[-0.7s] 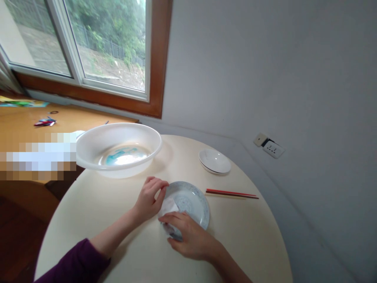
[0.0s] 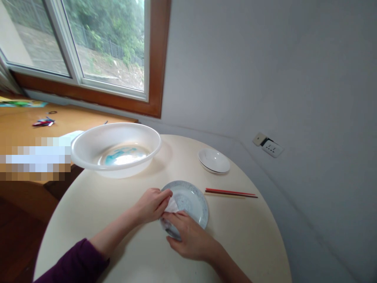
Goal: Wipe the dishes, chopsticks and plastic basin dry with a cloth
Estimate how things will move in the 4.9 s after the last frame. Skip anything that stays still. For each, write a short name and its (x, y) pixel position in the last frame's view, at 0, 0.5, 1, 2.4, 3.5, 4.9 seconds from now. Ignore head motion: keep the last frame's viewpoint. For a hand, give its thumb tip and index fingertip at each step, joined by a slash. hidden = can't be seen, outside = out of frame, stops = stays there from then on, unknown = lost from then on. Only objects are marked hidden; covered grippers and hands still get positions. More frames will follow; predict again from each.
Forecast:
pale blue patterned plate: (183, 208) (183, 208) (183, 208) (175, 204) stops
small white cloth: (170, 208) (168, 205) (169, 204) (163, 198) stops
left hand: (168, 198)/(171, 202) (167, 190)/(167, 195) (160, 200)/(161, 196) (155, 190)/(155, 190) (154, 189)/(156, 188) (154, 189)/(156, 187)
right hand: (170, 240)/(159, 222) (171, 241)/(157, 216) (174, 242)/(157, 216) (177, 235)/(170, 235) (178, 232)/(170, 234) (168, 239)/(163, 227)

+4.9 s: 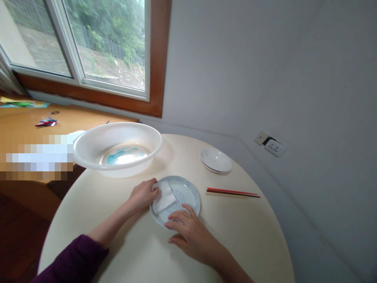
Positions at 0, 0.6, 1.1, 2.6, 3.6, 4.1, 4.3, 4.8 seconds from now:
small white cloth: (163, 197) (163, 197) (164, 199) (164, 199) (168, 189) (182, 195) (186, 203) (177, 222)
left hand: (156, 189)/(157, 186) (156, 189)/(158, 186) (157, 189)/(157, 185) (160, 179)/(158, 183) (160, 184)/(158, 190) stops
right hand: (170, 238)/(165, 227) (190, 233)/(178, 222) (185, 236)/(173, 239) (183, 213)/(169, 212) (173, 187)/(170, 186) (189, 191)/(185, 189) (193, 198)/(190, 197) (182, 219)/(182, 223)

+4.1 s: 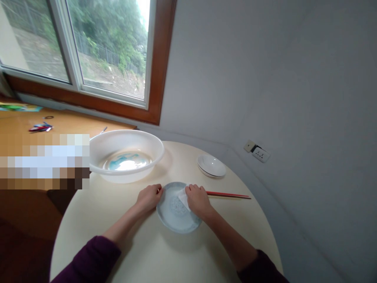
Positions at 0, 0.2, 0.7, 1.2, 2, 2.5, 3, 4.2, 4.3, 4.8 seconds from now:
pale blue patterned plate: (180, 208) (180, 207) (180, 207) (179, 207) (179, 206) (178, 204) (176, 192) (178, 181) (177, 181) (174, 182)
small white cloth: (184, 198) (188, 205) (182, 223) (176, 223) (178, 221) (178, 218) (188, 196) (190, 165) (188, 165) (182, 167)
left hand: (163, 189)/(161, 195) (163, 189)/(161, 195) (163, 188)/(161, 196) (163, 187)/(163, 190) (162, 187)/(163, 188) (160, 187)/(162, 190) (159, 188)/(163, 192) (163, 177)/(161, 188) (161, 176)/(162, 187) (159, 175)/(163, 186)
right hand: (190, 194)/(187, 193) (194, 200)/(192, 200) (186, 220)/(186, 224) (173, 235)/(173, 229) (177, 234)/(175, 231) (179, 226)/(176, 226) (184, 200)/(184, 206) (184, 165)/(190, 172) (183, 164)/(189, 171) (183, 158)/(184, 168)

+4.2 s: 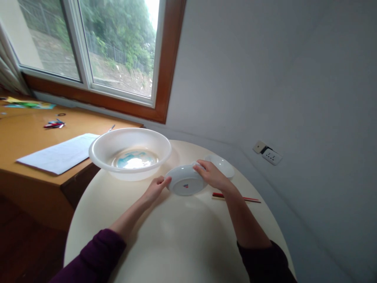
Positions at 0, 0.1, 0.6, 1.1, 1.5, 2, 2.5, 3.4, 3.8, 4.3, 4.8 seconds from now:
pale blue patterned plate: (186, 181) (185, 181) (182, 182) (180, 188) (179, 195) (177, 198) stops
small white cloth: (199, 165) (198, 165) (190, 167) (184, 168) (181, 169) (175, 174) (168, 178) (166, 197) (175, 202) (184, 201) (189, 198)
left hand: (171, 176)/(168, 188) (170, 175)/(170, 187) (167, 174)/(170, 186) (167, 175)/(173, 180) (167, 178)/(173, 178) (166, 179)/(173, 178) (161, 174)/(174, 178) unknown
right hand: (193, 165)/(199, 172) (192, 164)/(198, 172) (192, 158)/(193, 168) (187, 165)/(185, 168) (183, 171)/(179, 170) (173, 178)/(170, 172) (166, 187)/(160, 181) (166, 214)/(158, 202) (176, 224)/(167, 208) (185, 223)/(178, 205) (188, 213)/(183, 199)

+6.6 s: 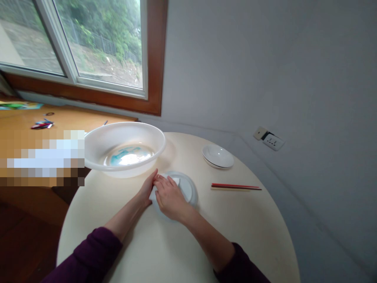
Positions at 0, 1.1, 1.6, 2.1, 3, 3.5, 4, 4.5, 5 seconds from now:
small white cloth: (168, 185) (174, 175) (189, 187) (184, 198) (182, 200) (182, 195) (183, 198) (185, 198) hidden
right hand: (157, 192)/(151, 183) (178, 175)/(177, 167) (187, 191)/(190, 179) (178, 212)/(181, 189) (180, 217)/(176, 189) (181, 215)/(176, 187) (187, 211)/(178, 188) (190, 209)/(180, 188) (196, 208)/(188, 187)

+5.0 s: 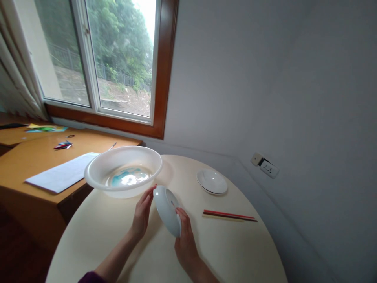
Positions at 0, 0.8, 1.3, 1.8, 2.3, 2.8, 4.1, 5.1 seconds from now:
pale blue patterned plate: (168, 211) (173, 217) (177, 215) (177, 214) (177, 214) (177, 213) (178, 212) (179, 210)
small white cloth: hidden hidden (177, 246) (177, 246) (179, 244) (182, 243) (183, 240) (186, 237)
left hand: (151, 195)/(156, 187) (162, 205)/(163, 187) (171, 222)/(170, 196) (175, 232)/(172, 200) (174, 244)/(175, 206) (172, 249)/(175, 210) (169, 245)/(172, 218) (171, 233)/(162, 223)
right hand: (183, 234)/(176, 211) (181, 227)/(182, 216) (182, 224)/(184, 212) (181, 222)/(182, 211) (183, 219)/(180, 214) (184, 218)/(181, 212) (185, 217)/(181, 213) (187, 215)/(183, 212)

